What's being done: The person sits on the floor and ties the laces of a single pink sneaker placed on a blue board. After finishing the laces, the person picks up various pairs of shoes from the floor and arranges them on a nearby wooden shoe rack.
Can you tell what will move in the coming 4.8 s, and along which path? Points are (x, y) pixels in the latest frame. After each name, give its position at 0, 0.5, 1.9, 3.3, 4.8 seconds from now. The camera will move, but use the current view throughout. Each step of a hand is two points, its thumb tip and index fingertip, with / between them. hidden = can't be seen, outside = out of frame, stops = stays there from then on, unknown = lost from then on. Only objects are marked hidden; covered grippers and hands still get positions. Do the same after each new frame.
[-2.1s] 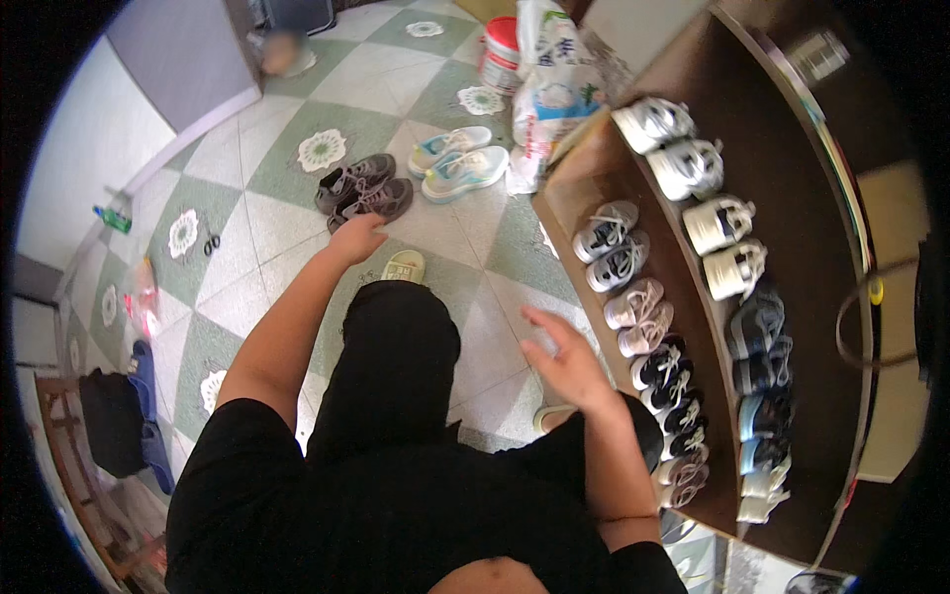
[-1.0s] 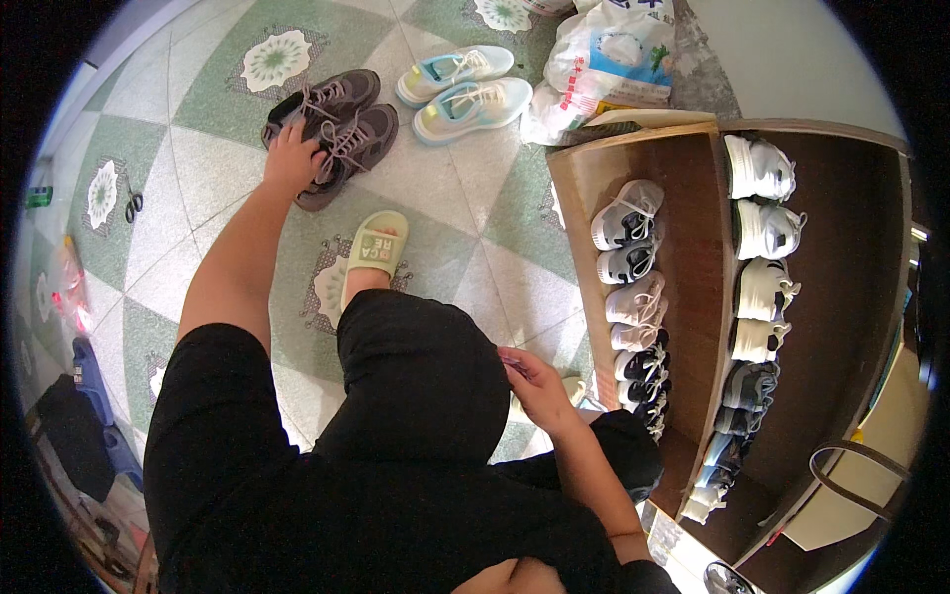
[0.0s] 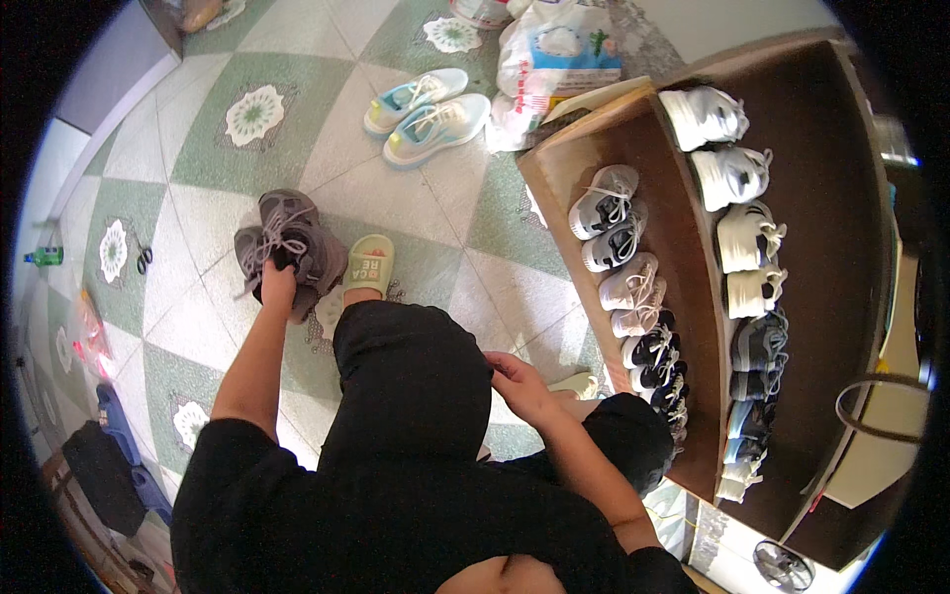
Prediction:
gray-purple sneaker: (301, 247) (479, 178) (735, 492) (745, 503) (745, 503)
gray-purple sneaker: (255, 255) (367, 163) (739, 510) (740, 511) (757, 509)
left hand: (290, 264)/(278, 257) (411, 243)/(394, 206) (692, 513)/(714, 506) (704, 532)/(719, 535) (610, 345)/(619, 322)
right hand: (483, 370)/(477, 356) (555, 393)/(599, 351) (716, 495)/(718, 497) (697, 522)/(702, 502) (695, 437)/(691, 425)

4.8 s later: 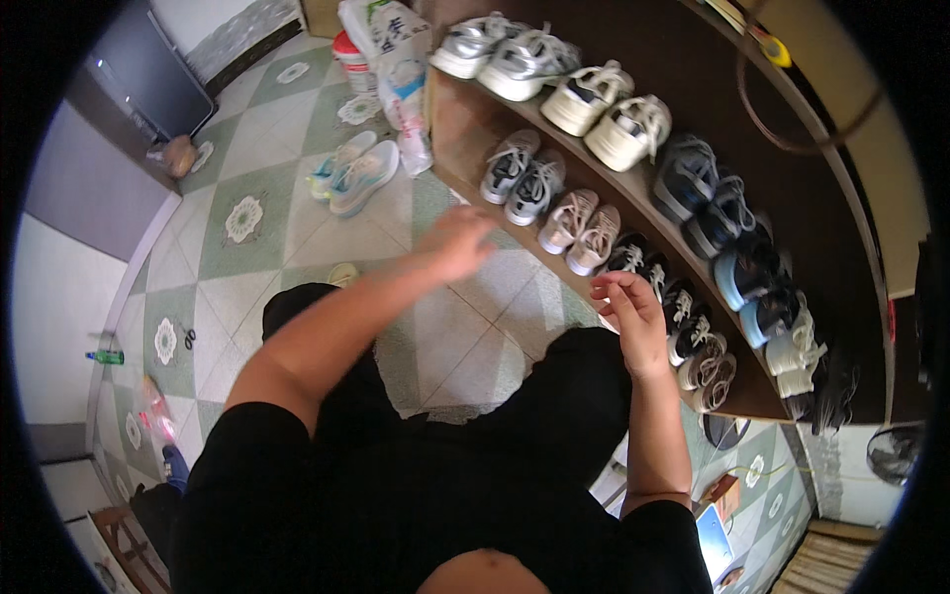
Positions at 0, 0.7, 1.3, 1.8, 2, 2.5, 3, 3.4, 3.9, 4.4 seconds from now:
white and light-blue sneaker: (365, 177) (365, 177) (373, 186) (437, 251) (425, 244) (468, 145) (459, 136) stops
white and light-blue sneaker: (340, 163) (340, 163) (326, 182) (375, 225) (371, 229) (380, 206) (396, 188) (436, 169) (505, 141) (504, 139)
left hand: (490, 252)/(492, 230) (330, 212)/(336, 195) (355, 227)/(359, 216) (393, 281)/(388, 267) (378, 286)/(373, 276) (385, 249)/(380, 242) (392, 240)/(391, 231) (403, 240)/(409, 231) (416, 242)/(430, 218) (400, 238)/(412, 220)
right hand: (610, 289)/(601, 280) (401, 282)/(404, 289) (413, 258)/(412, 269) (432, 285)/(448, 280) (441, 279)/(448, 267) (469, 170)/(470, 177) (451, 193)/(466, 191) (430, 231)/(451, 213) (521, 146)/(521, 158) (475, 220)/(482, 217)

